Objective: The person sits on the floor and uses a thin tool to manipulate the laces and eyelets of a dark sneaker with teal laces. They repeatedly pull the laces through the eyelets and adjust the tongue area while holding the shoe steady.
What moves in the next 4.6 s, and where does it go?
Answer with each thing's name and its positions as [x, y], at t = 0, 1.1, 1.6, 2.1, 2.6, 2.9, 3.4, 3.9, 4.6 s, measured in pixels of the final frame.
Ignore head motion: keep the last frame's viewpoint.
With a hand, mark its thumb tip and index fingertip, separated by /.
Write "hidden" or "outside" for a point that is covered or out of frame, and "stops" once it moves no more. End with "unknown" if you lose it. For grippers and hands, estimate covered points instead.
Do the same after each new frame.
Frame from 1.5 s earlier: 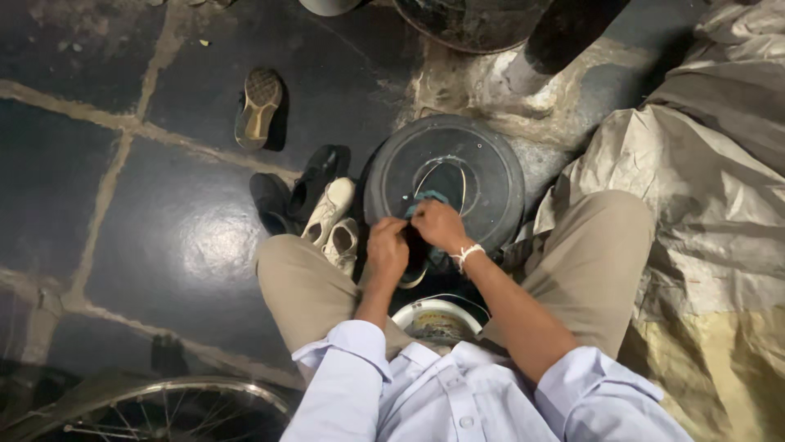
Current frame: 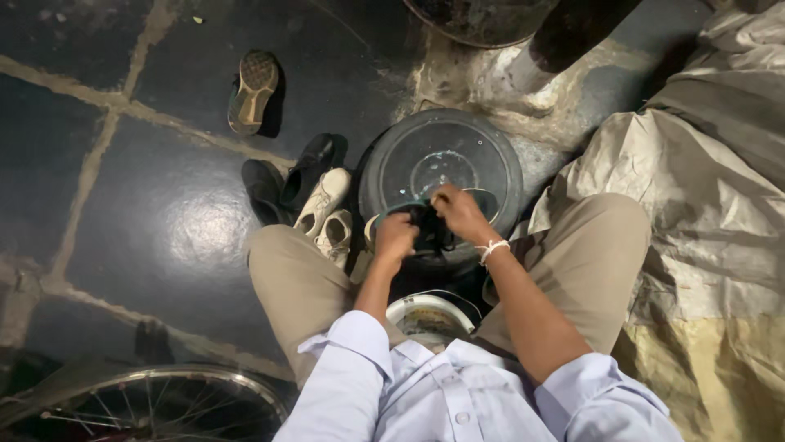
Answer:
black and teal sneaker: [435, 225] [430, 226] [423, 228] [424, 230] [420, 235] [423, 246] [447, 243] [452, 249] [450, 255]
black shoelace: [429, 209] [435, 203] [424, 211] [427, 213] [429, 208] [451, 189] [461, 196] [444, 218] [451, 205]
left hand: [417, 230]/[419, 227] [422, 223]/[405, 214] [416, 224]/[408, 213] [420, 230]/[408, 217] [408, 227]/[401, 217] [407, 241]/[400, 234] [428, 238]/[428, 231] [437, 241]/[430, 213] [426, 240]/[415, 213]
right hand: [435, 201]/[434, 200] [439, 196]/[440, 179] [424, 211]/[424, 201] [428, 210]/[428, 208] [435, 193]/[434, 198] [542, 133]/[524, 145] [530, 142]/[530, 127] [451, 217]/[442, 203] [468, 187]/[467, 174]

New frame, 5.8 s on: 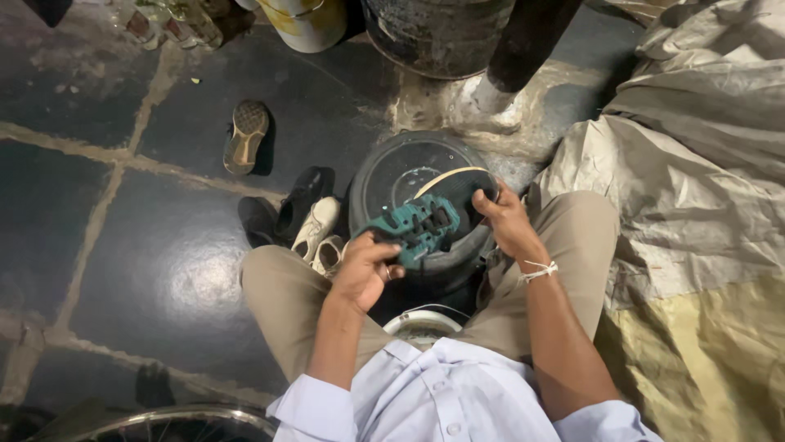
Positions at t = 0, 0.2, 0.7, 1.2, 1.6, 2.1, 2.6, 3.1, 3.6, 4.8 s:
black and teal sneaker: [427, 225] [430, 226] [429, 230] [433, 261] [429, 266] [430, 276] [429, 276] [429, 272] [403, 208] [413, 227]
black shoelace: [426, 226] [429, 228] [428, 230] [432, 260] [422, 258] [419, 247] [415, 260] [423, 267] [403, 213] [472, 211]
left hand: [394, 247]/[395, 234] [401, 249]/[405, 244] [389, 232]/[396, 240] [412, 245]/[409, 258] [404, 246]/[402, 256] [414, 254]/[412, 265] [406, 253]/[408, 259] [397, 253]/[399, 261] [360, 221]/[367, 225] [392, 228]/[400, 231]
right hand: [476, 191]/[469, 179] [477, 191]/[473, 177] [470, 202]/[466, 185] [431, 216]/[417, 198] [415, 228]/[417, 227] [418, 208]/[413, 205] [417, 251]/[414, 245] [429, 187]/[427, 181] [473, 219]/[461, 200] [624, 205]/[614, 169]

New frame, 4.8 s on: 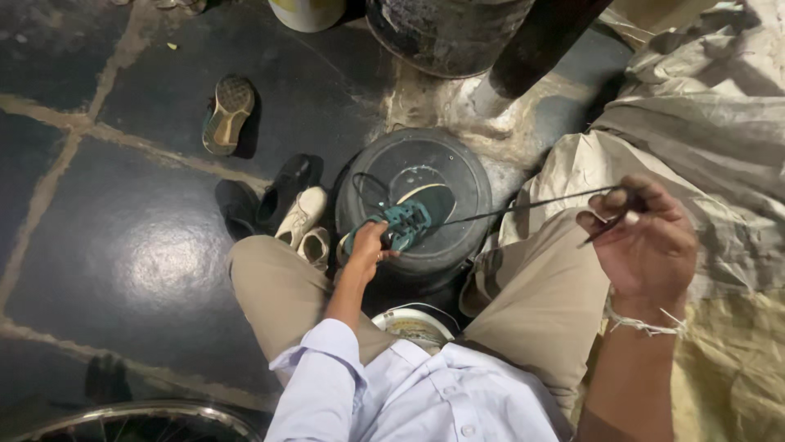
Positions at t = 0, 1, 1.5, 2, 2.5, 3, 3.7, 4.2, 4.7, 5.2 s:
black shoelace: [485, 215] [445, 235] [430, 238] [410, 233] [403, 230] stops
left hand: [383, 221]/[391, 225] [381, 224]/[387, 230] [386, 224]/[374, 209] [396, 232]/[385, 209] [397, 232]/[389, 211] [398, 231]/[390, 216] stops
right hand: [640, 222]/[634, 185] [520, 184]/[511, 186] [455, 213]/[454, 209] [415, 229]/[414, 231] [410, 234]/[407, 231] [405, 230]/[411, 232] [404, 229]/[404, 230] [402, 234]/[398, 233] stops

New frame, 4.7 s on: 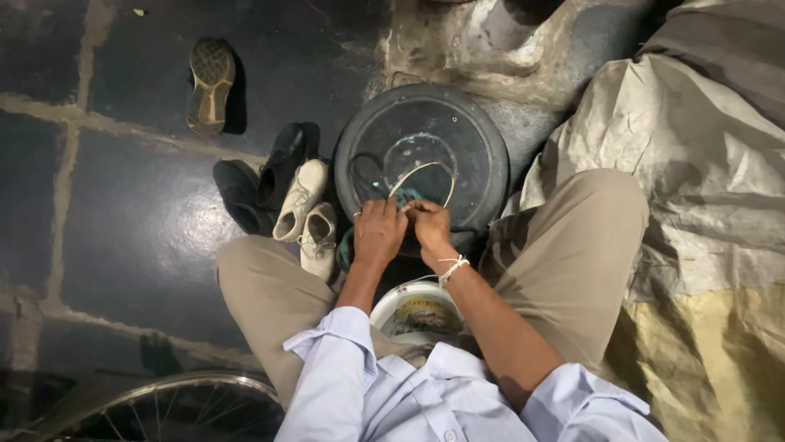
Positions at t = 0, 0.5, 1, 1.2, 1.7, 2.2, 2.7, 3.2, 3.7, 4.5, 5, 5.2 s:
black and teal sneaker: [407, 206] [407, 205] [409, 203] [408, 201] [410, 204] [410, 204] [411, 203] [415, 207] [412, 198] [396, 213] [383, 256] [391, 254]
black shoelace: [406, 207] [407, 208] [405, 207] [404, 205] [409, 206] [410, 207] [410, 207] [414, 211] [408, 204] [387, 184] [383, 216] [400, 212]
left hand: [402, 213]/[394, 202] [406, 215]/[396, 199] [401, 213]/[393, 201] [399, 212]/[392, 202] [407, 216]/[397, 199] [407, 216]/[399, 200] [408, 216]/[398, 201] [411, 216]/[402, 203] [403, 212]/[394, 199] [362, 183]/[360, 187] [364, 209]/[360, 218] [380, 206]/[372, 216]
right hand: [408, 211]/[404, 207] [409, 210]/[404, 211] [409, 208]/[410, 206] [408, 207]/[409, 202] [412, 210]/[407, 206] [412, 212]/[406, 211] [411, 212]/[406, 209] [416, 212]/[413, 210] [409, 206]/[402, 204] [406, 219]/[393, 207] [407, 253]/[398, 247] [423, 214]/[425, 208]

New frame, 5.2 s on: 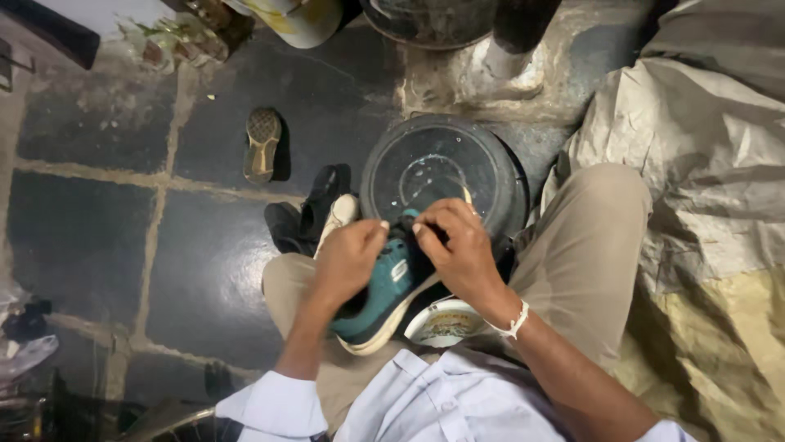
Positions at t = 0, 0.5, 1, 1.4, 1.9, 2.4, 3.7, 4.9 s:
black and teal sneaker: [395, 268] [422, 246] [428, 233] [434, 234] [438, 238] [439, 235] [425, 192] [433, 218]
black shoelace: [401, 230] [417, 231] [423, 229] [433, 233] [441, 236] [442, 236] [420, 206] [427, 225]
left hand: [383, 226]/[379, 236] [408, 239]/[403, 230] [416, 242]/[408, 229] [429, 248]/[417, 232] [437, 255]/[421, 233] [441, 255]/[423, 235] [405, 210]/[403, 208] [414, 230]/[417, 230]
right hand: [419, 229]/[421, 223] [425, 234]/[426, 228] [430, 239]/[430, 233] [440, 241]/[444, 233] [447, 243]/[452, 234] [448, 238]/[444, 235] [423, 228]/[425, 205] [439, 246]/[444, 229]

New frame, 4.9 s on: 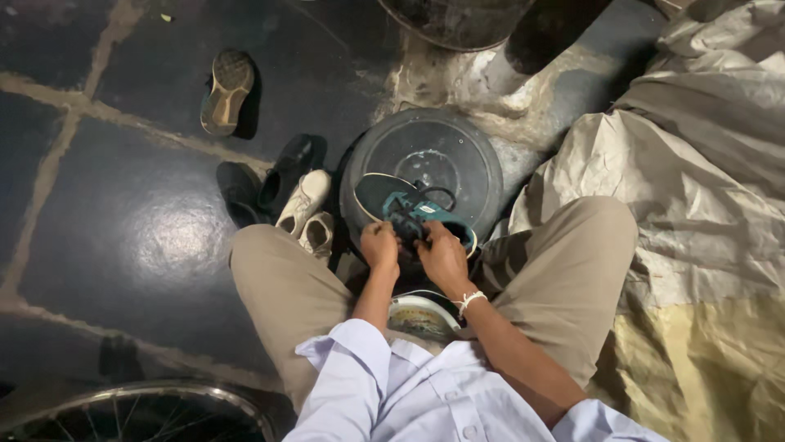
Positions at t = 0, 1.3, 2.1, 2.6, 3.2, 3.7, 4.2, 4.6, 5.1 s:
black and teal sneaker: [413, 214] [459, 180] [432, 181] [432, 170] [461, 161] [474, 153] [515, 139] [500, 141] [494, 152]
black shoelace: [406, 220] [452, 187] [422, 189] [422, 185] [438, 183] [452, 177] [456, 180] [469, 169] [472, 172]
left hand: [389, 223]/[391, 223] [283, 231]/[285, 226] [420, 194]/[411, 192] [413, 190]/[409, 191] [427, 191]/[423, 189] [439, 188]/[435, 185] [394, 216]/[392, 211] [446, 192]/[436, 169] [463, 183]/[454, 186]
right hand: [419, 242]/[426, 226] [455, 204]/[467, 204] [432, 214]/[439, 210] [439, 208]/[452, 204] [464, 196]/[500, 172] [471, 193]/[517, 161] [521, 185]/[568, 150] [503, 187]/[551, 145] [492, 191]/[540, 151]

